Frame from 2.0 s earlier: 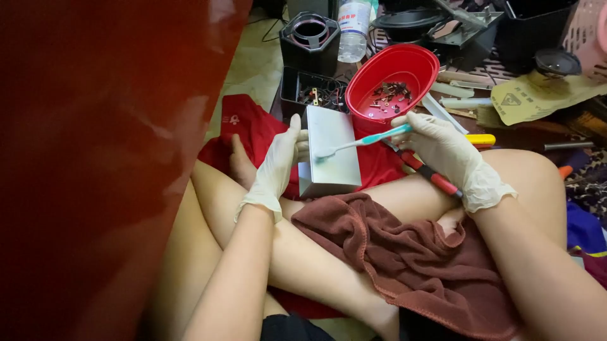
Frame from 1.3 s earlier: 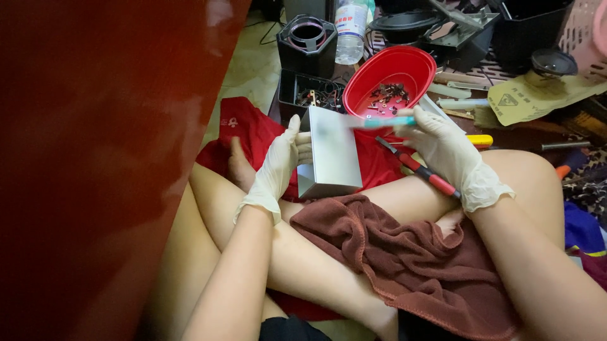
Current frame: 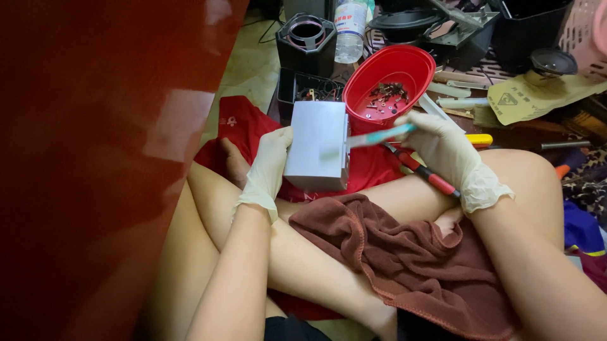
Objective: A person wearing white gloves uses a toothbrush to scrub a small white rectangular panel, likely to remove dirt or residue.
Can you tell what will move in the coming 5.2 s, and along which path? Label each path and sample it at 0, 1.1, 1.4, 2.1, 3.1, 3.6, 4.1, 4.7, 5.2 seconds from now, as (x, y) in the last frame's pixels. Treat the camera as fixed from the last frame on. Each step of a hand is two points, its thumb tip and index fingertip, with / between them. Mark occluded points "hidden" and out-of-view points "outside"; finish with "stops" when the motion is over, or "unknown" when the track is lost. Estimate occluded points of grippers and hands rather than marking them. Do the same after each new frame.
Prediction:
small white and grey box casing: (318, 145) (319, 146) (320, 146) (318, 144) (331, 148) (337, 152) (329, 153) (320, 149) (319, 147)
teal and white toothbrush: (369, 139) (372, 144) (374, 131) (371, 142) (392, 114) (405, 97) (385, 125) (385, 132) (386, 120)
left hand: (300, 130)/(307, 133) (295, 130)/(302, 134) (296, 130)/(301, 132) (297, 133)/(303, 133) (328, 194)/(321, 187) (322, 129)/(326, 137) (315, 120)/(314, 129) (293, 121)/(301, 127) (295, 118)/(299, 125)
right hand: (409, 113)/(393, 117) (412, 110)/(400, 113) (416, 105)/(400, 111) (408, 111)/(393, 117) (447, 92)/(429, 101) (464, 89)/(446, 93) (443, 99)/(422, 103) (433, 98)/(416, 109) (438, 100)/(423, 104)

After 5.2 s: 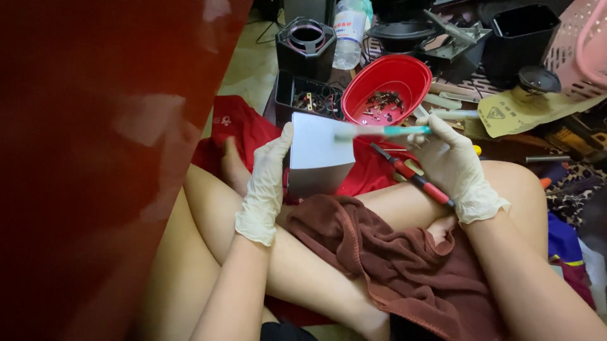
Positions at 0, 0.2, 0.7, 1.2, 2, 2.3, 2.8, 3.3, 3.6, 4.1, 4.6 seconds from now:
teal and white toothbrush: (384, 131) (383, 129) (387, 149) (380, 128) (373, 128) (371, 139) (374, 135) (374, 137) (374, 129) (376, 134) (383, 125)
left hand: (298, 125)/(301, 132) (292, 126)/(298, 135) (291, 133)/(243, 136) (293, 126)/(298, 132) (298, 127)/(303, 133) (293, 126)/(301, 134) (295, 124)/(304, 133) (299, 126)/(305, 132) (299, 124)/(304, 131) stops
right hand: (435, 114)/(421, 117) (435, 113)/(420, 119) (431, 113)/(422, 119) (434, 112)/(417, 115) (426, 117)/(408, 120) (425, 119)/(408, 124) (427, 111)/(407, 116) (423, 116)/(403, 121) (427, 112)/(405, 116) (429, 109)/(409, 116) (434, 112)/(413, 119)

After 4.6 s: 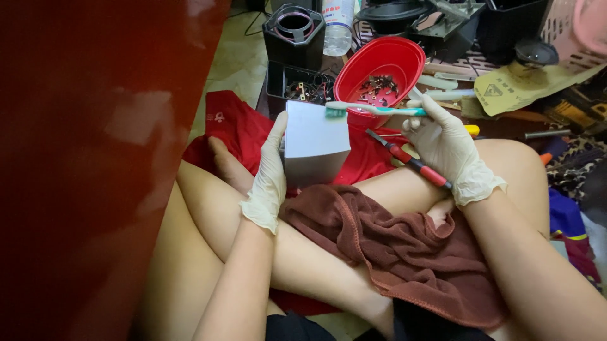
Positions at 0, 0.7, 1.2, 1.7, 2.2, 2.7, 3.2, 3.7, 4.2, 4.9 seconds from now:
small white and grey box casing: (316, 142) (321, 144) (322, 144) (327, 144) (327, 145) (326, 145) (327, 146) (326, 146) stops
teal and white toothbrush: (377, 110) (371, 126) (366, 127) (363, 124) (364, 125) (359, 128) (362, 118) (360, 120) (363, 129) (362, 118)
left hand: (290, 109)/(294, 119) (284, 121)/(243, 124) (300, 107)/(304, 120) (306, 108)/(309, 125) (303, 113)/(306, 120) (310, 113)/(308, 118) (306, 112)/(306, 118) (304, 112)/(302, 117) (296, 126)/(240, 128) (310, 138)/(313, 136)
right hand: (428, 93)/(407, 101) (425, 95)/(403, 104) (422, 92)/(400, 103) (417, 104)/(399, 106) (419, 103)/(401, 107) (413, 109)/(395, 108) (416, 103)/(398, 104) (415, 105)/(396, 106) (419, 107)/(405, 109) (420, 103)/(401, 106)

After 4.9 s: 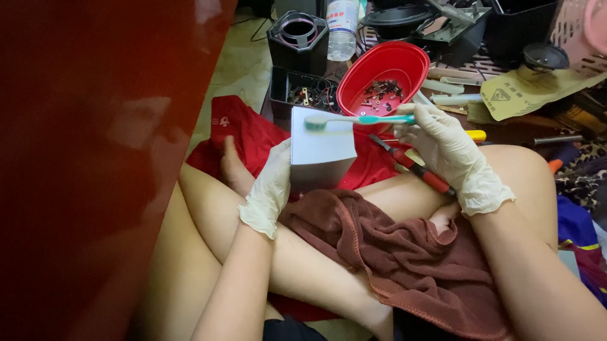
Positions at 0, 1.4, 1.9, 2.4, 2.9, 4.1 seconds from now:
teal and white toothbrush: (360, 119) (372, 121) (369, 132) (389, 117) (391, 122) (378, 109)
right hand: (419, 104)/(400, 107) (424, 100)/(409, 103) (419, 104)/(404, 111) (439, 88)/(428, 99) (439, 96)/(432, 101) (437, 86)/(415, 96)

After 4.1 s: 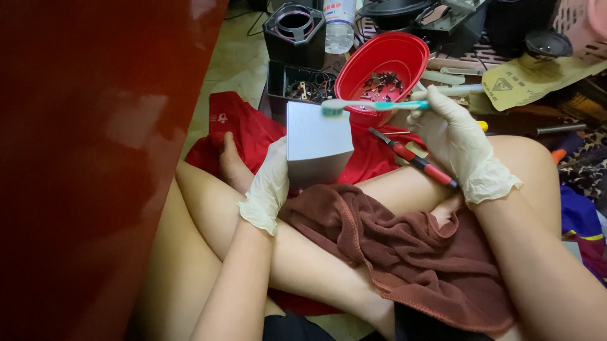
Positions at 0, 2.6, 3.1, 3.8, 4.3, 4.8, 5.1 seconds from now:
teal and white toothbrush: (377, 105) (347, 105) (344, 112) (346, 133) (353, 134) (364, 110) (362, 133)
right hand: (437, 81)/(414, 91) (405, 102)/(385, 95) (398, 108)/(381, 100) (402, 111)/(381, 113) (404, 108)/(391, 113) (412, 91)/(398, 98) (407, 103)/(399, 107)

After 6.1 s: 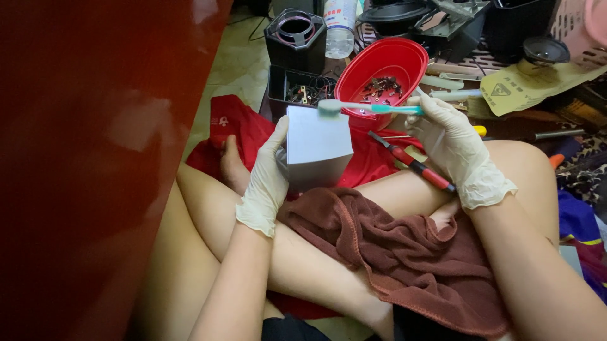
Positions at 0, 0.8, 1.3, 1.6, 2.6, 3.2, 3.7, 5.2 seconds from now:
teal and white toothbrush: (372, 108) (381, 115) (388, 121) (396, 107) (401, 125) (398, 136) (391, 128) (366, 112)
right hand: (422, 93)/(413, 99) (430, 94)/(424, 96) (439, 102)/(429, 101) (449, 94)/(436, 94) (449, 105)/(442, 103) (449, 109)/(442, 110) (441, 108)/(432, 110) (425, 99)/(401, 103)

